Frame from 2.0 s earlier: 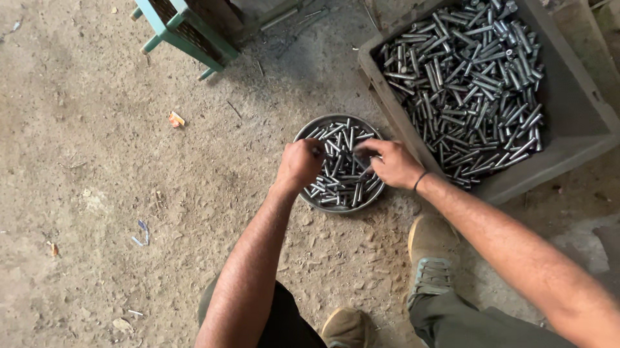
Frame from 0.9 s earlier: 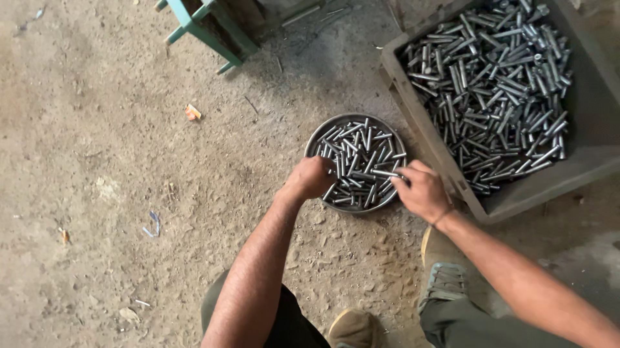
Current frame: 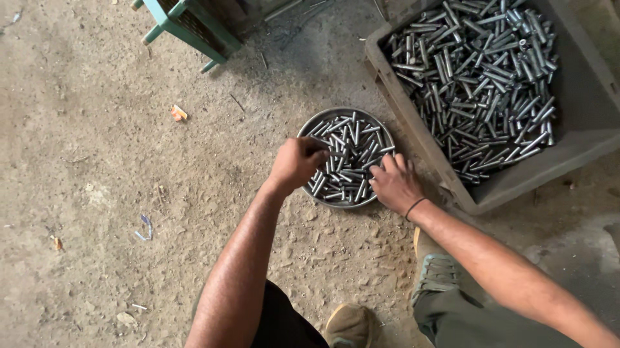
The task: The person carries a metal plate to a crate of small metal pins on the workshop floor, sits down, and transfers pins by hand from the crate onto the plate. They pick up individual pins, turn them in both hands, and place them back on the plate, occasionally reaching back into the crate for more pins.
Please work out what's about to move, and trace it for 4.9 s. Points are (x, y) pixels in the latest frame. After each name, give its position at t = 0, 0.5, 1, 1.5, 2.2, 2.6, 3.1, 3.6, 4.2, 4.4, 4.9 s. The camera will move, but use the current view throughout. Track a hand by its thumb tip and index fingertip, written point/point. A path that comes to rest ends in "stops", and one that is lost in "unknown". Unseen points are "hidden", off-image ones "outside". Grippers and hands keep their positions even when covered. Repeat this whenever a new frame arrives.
dark metal pin: (382, 173) (378, 174) (375, 175) (383, 197) (383, 215) (388, 218) (385, 221) (386, 220) (386, 214) (388, 210) (382, 211)
left hand: (327, 154)/(327, 150) (328, 165)/(327, 158) (336, 169)/(338, 153) (368, 191)/(367, 197) (373, 212)/(368, 224) (374, 210)/(366, 225) (373, 213)/(367, 232) (375, 210)/(370, 235) (375, 205)/(373, 215) (371, 203)/(372, 215) (368, 200)/(368, 218)
right hand: (372, 180)/(375, 174) (369, 175)/(375, 173) (384, 175)/(390, 175) (377, 202)/(380, 187) (377, 220)/(373, 217) (382, 224)/(378, 222) (378, 224)/(375, 225) (384, 222)/(378, 226) (380, 218)/(377, 214) (387, 216)/(384, 216) (372, 218)/(371, 207)

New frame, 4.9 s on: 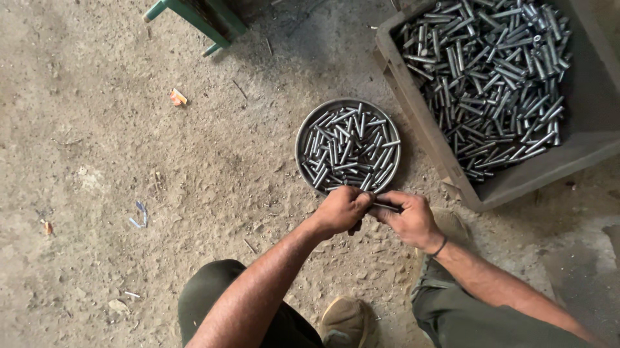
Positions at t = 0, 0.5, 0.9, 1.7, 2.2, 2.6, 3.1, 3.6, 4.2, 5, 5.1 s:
dark metal pin: (385, 206) (391, 212) (374, 203) (395, 198) (399, 196) (403, 189) (398, 196) (402, 200) (398, 189) (402, 193) (403, 193)
left hand: (371, 194)/(369, 212) (353, 190)/(349, 207) (361, 189)/(361, 207) (360, 200)/(357, 199) (330, 143)/(326, 140) (342, 162)/(339, 158) (384, 191)/(374, 199) (382, 191)/(374, 202) (380, 179)/(376, 193) (387, 183)/(384, 202) (386, 180)/(380, 202)
right hand: (374, 212)/(374, 201) (385, 216)/(386, 212) (371, 210)/(368, 199) (389, 210)/(388, 191) (392, 201)/(392, 192) (390, 198)/(394, 181) (383, 199)/(383, 188) (388, 206)/(387, 199) (394, 197)/(382, 191) (396, 196)/(389, 196) (396, 198)/(388, 194)

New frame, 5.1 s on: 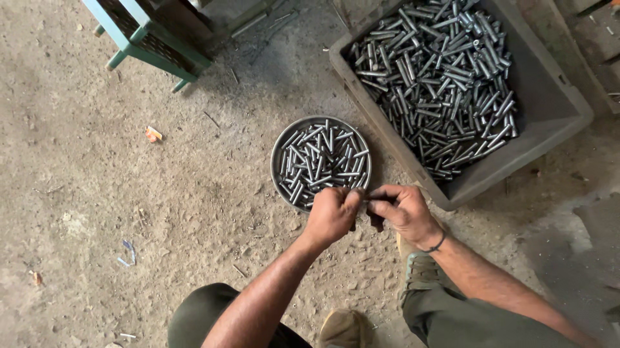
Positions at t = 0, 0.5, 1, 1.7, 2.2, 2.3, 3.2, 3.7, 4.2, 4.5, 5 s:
handful of metal pins: hidden hidden hidden hidden hidden hidden hidden hidden (452, 130) (446, 143) (443, 147)
left hand: (360, 190)/(358, 211) (358, 195)/(356, 203) (347, 179)/(349, 190) (368, 194)/(363, 202) (366, 187)/(360, 201) (368, 188)/(360, 202) (320, 174)/(315, 181) (355, 162)/(355, 151) (430, 124)/(434, 100) (430, 131)/(430, 110) (433, 135)/(432, 122)
right hand: (371, 206)/(363, 203) (365, 207)/(362, 202) (378, 207)/(374, 203) (372, 208)/(378, 201) (366, 207)/(369, 197) (367, 204)/(368, 201) (374, 236)/(367, 219) (462, 144)/(495, 93) (450, 158)/(480, 100) (443, 166)/(466, 117) (432, 165)/(452, 137)

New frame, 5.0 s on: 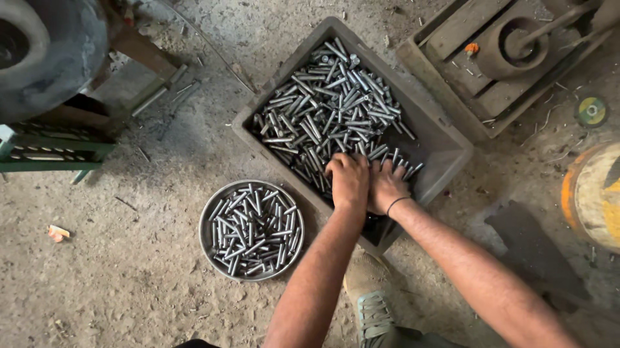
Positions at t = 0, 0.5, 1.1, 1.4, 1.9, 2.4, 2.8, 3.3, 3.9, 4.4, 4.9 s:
handful of metal pins: (370, 180) (368, 182) (370, 179) (380, 173) (275, 202) (258, 214) hidden hidden hidden hidden hidden
left hand: (357, 172)/(354, 160) (358, 171)/(352, 167) (356, 182)/(361, 169) (361, 185)/(370, 160) (276, 225)/(264, 202) (222, 229)/(199, 219) (222, 273)/(212, 272) (225, 256)/(218, 253) (243, 259)/(235, 250) (238, 267)/(229, 261) (248, 260)/(240, 258)
right hand: (365, 198)/(376, 168) (363, 193)/(375, 172) (367, 190)/(370, 177) (378, 186)/(369, 169) (282, 219)/(275, 206) (299, 195)/(287, 184) (366, 180)/(363, 132) (352, 185)/(351, 130) (335, 173)/(359, 123) (335, 173)/(357, 127) (341, 182)/(347, 139)

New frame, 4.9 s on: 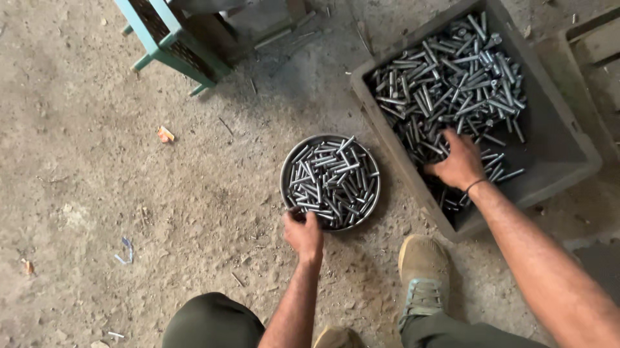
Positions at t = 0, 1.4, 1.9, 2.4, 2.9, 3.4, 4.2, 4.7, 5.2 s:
handful of metal pins: (446, 157) (457, 163) (374, 174) (349, 174) hidden hidden hidden hidden hidden
left hand: (307, 213)/(299, 210) (298, 199)/(294, 196) (302, 189)/(294, 183) (311, 186)/(288, 172) (370, 201)/(365, 166) (373, 199)/(376, 183) (321, 183)/(323, 174) (259, 192)/(257, 179) (255, 192)/(252, 178)
right hand: (421, 167)/(440, 127) (443, 166)/(444, 151) (371, 187)/(367, 170) (363, 179)/(355, 170) (470, 189)/(478, 142) (450, 208)/(437, 164) (482, 183)/(491, 136) (454, 205)/(467, 146) (454, 198)/(466, 140)

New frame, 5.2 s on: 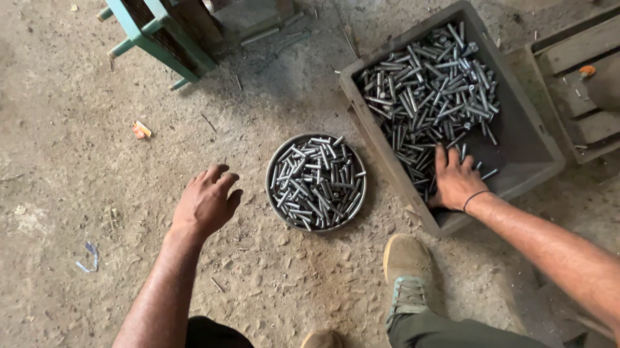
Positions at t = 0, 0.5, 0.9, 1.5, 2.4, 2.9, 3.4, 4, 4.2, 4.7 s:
handful of metal pins: hidden hidden hidden (447, 172) (450, 166) (431, 165) (322, 172) (329, 174) stops
left hand: (239, 191)/(236, 177) (241, 192)/(238, 178) (238, 192)/(235, 179) (235, 191)/(232, 178) (235, 195)/(230, 183) (268, 188)/(264, 173) (305, 168)/(290, 148) (308, 172)/(309, 153) (310, 163)/(305, 140) (281, 164)/(270, 152)
right hand: (433, 199)/(443, 143) (436, 193)/(428, 157) (443, 204)/(432, 161) (437, 189)/(432, 158) (444, 170)/(440, 153) (429, 181)/(428, 161) (318, 202)/(307, 174) (368, 212)/(371, 204) (365, 207)/(370, 191) (352, 180)/(355, 158)

